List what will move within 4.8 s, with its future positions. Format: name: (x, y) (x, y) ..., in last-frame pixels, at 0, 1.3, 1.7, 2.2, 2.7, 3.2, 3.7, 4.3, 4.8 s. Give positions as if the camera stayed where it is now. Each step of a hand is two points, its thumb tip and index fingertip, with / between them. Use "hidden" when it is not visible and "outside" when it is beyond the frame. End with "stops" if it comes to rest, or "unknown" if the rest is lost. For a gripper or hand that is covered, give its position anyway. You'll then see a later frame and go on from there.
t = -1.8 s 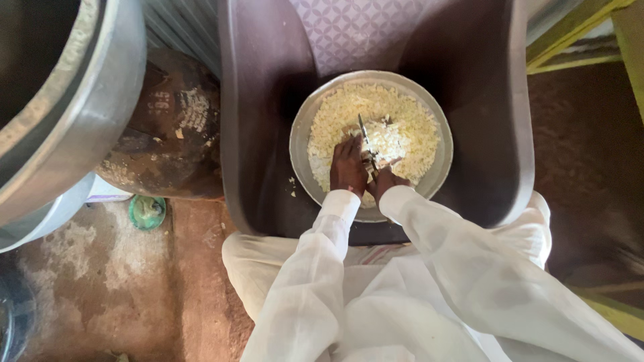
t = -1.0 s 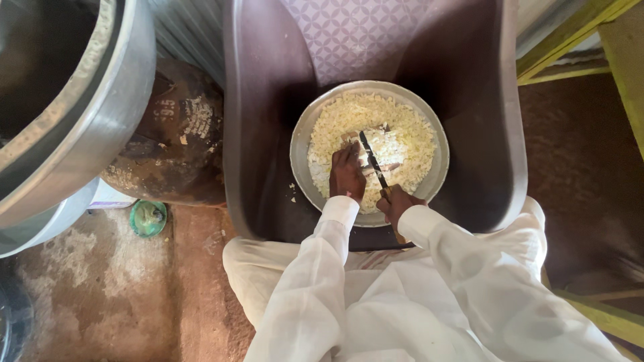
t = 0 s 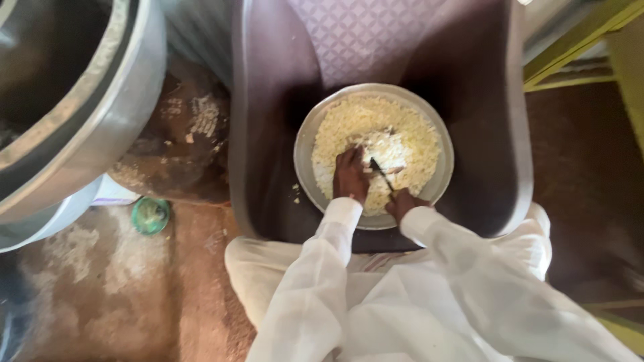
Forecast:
dark-bladed knife with wooden handle: (390, 187) (377, 178) (378, 180) (390, 182) (381, 183) (375, 179) (389, 184) (377, 185) (387, 187)
right hand: (386, 204)/(396, 199) (375, 197)/(388, 195) (378, 200)/(390, 193) (386, 198)/(395, 203) (378, 201)/(390, 198) (375, 194)/(383, 190) (384, 205)/(393, 205) (372, 201)/(383, 202) (386, 205)/(392, 208)

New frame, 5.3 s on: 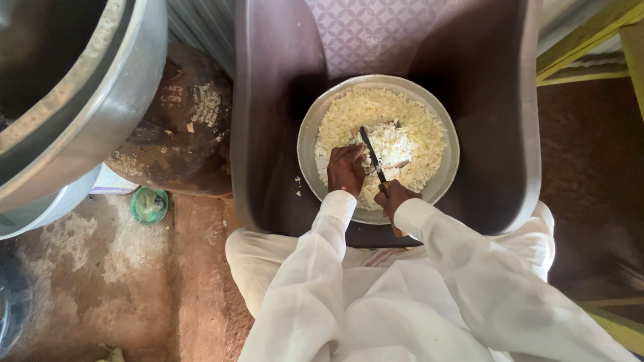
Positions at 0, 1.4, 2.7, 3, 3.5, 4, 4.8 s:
dark-bladed knife with wooden handle: (381, 177) (384, 179) (381, 179) (376, 171) (388, 182) (379, 179) (393, 186)
right hand: (377, 195)/(388, 196) (379, 198)/(391, 199) (376, 197)/(385, 198) (376, 193)/(387, 192) (383, 201)/(393, 202) (375, 197)/(385, 199) (390, 206)/(398, 205)

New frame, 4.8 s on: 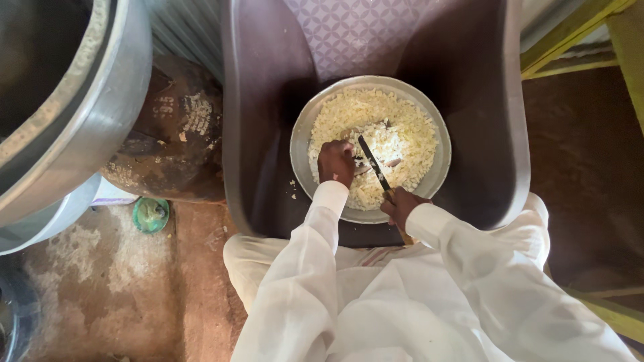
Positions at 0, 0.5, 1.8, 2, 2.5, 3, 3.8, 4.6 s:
dark-bladed knife with wooden handle: (384, 184) (374, 180) (368, 177) (373, 184) (409, 179) (403, 193) (377, 177) (383, 181)
bunch of shredded white cabbage: (358, 153) (357, 153) (354, 155) (355, 156) (372, 150) (369, 152) (364, 154) (362, 155)
left hand: (347, 150)/(352, 148) (347, 152)/(352, 150) (344, 151)/(348, 149) (344, 153)/(347, 151) (385, 170)/(366, 130) (363, 153)/(366, 142) (358, 147)/(362, 141) (356, 153)/(360, 144)
right hand: (381, 204)/(391, 203) (370, 198)/(380, 201) (367, 197)/(380, 193) (373, 201)/(386, 196) (405, 199)/(409, 196) (400, 214)/(405, 215) (372, 195)/(381, 198) (379, 198)/(388, 202)

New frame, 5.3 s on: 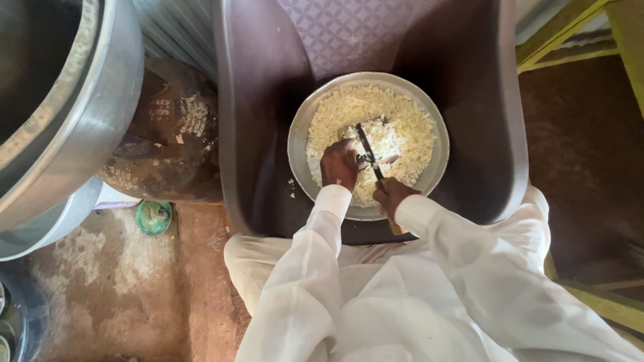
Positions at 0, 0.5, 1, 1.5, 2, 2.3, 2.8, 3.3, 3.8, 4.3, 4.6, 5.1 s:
right hand: (374, 191)/(380, 193) (374, 195)/(386, 190) (380, 198)/(386, 195) (367, 195)/(374, 195) (380, 204)/(384, 201) (369, 195)/(379, 195) (368, 193)/(379, 194) (377, 203)/(384, 200) (369, 198)/(379, 199) (367, 194)/(376, 192) (380, 200)/(388, 201) (373, 200)/(383, 202)

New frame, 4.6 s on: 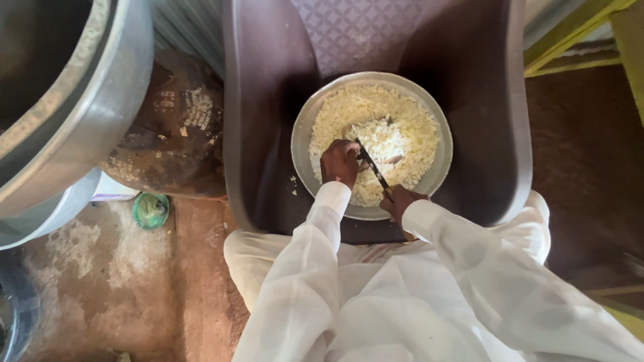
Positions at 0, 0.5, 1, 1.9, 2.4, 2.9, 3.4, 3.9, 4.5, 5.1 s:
dark-bladed knife with wooden handle: (382, 182) (381, 181) (376, 179) (433, 200) (431, 207) (409, 194) (390, 180) (387, 183) (383, 180) (380, 177)
bunch of shredded white cabbage: (359, 152) (360, 153) (361, 153) (391, 145) (390, 142) (378, 146) (367, 148) (366, 151) stops
left hand: (350, 151)/(356, 147) (348, 150)/(354, 145) (353, 151)/(357, 148) (403, 165)/(398, 126) (388, 144)/(389, 132) (367, 158)/(375, 132) (357, 155)/(364, 129) (353, 156)/(363, 135) (363, 153)/(363, 145) (361, 150)/(365, 136)
right hand: (384, 202)/(392, 203) (378, 201)/(387, 203) (372, 197)/(381, 199) (427, 220)/(428, 222) (426, 229)/(426, 229) (405, 212)/(404, 211) (384, 197)/(388, 201) (382, 202)/(388, 204) (377, 198)/(382, 200) (377, 191)/(383, 203)

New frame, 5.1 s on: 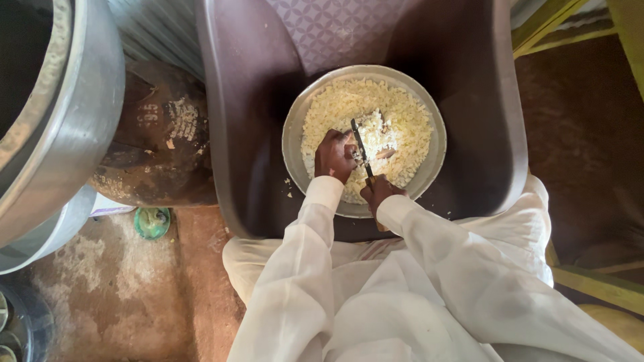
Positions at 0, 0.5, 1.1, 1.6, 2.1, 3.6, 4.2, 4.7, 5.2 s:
dark-bladed knife with wooden handle: (369, 172) (369, 177) (366, 173) (377, 180) (366, 172) (400, 187) (385, 185) (362, 173) (363, 173)
bunch of shredded white cabbage: (355, 150) (354, 148) (351, 151) (351, 150) (350, 151) (364, 137) (355, 144) (347, 147) (347, 149)
left hand: (348, 146)/(351, 132) (345, 146)/(348, 136) (344, 146)/(347, 139) (341, 145)/(345, 139) (344, 146)/(345, 141) (369, 147)/(355, 123) (346, 138)/(345, 130) (338, 144)/(340, 133) (338, 143)/(342, 137)
right hand: (367, 187)/(374, 197) (375, 194)/(377, 202) (362, 189)/(370, 190) (376, 199)/(388, 199) (362, 190)/(376, 192) (397, 206)/(400, 205) (383, 206)/(387, 206) (358, 192)/(368, 193) (358, 192)/(370, 196)

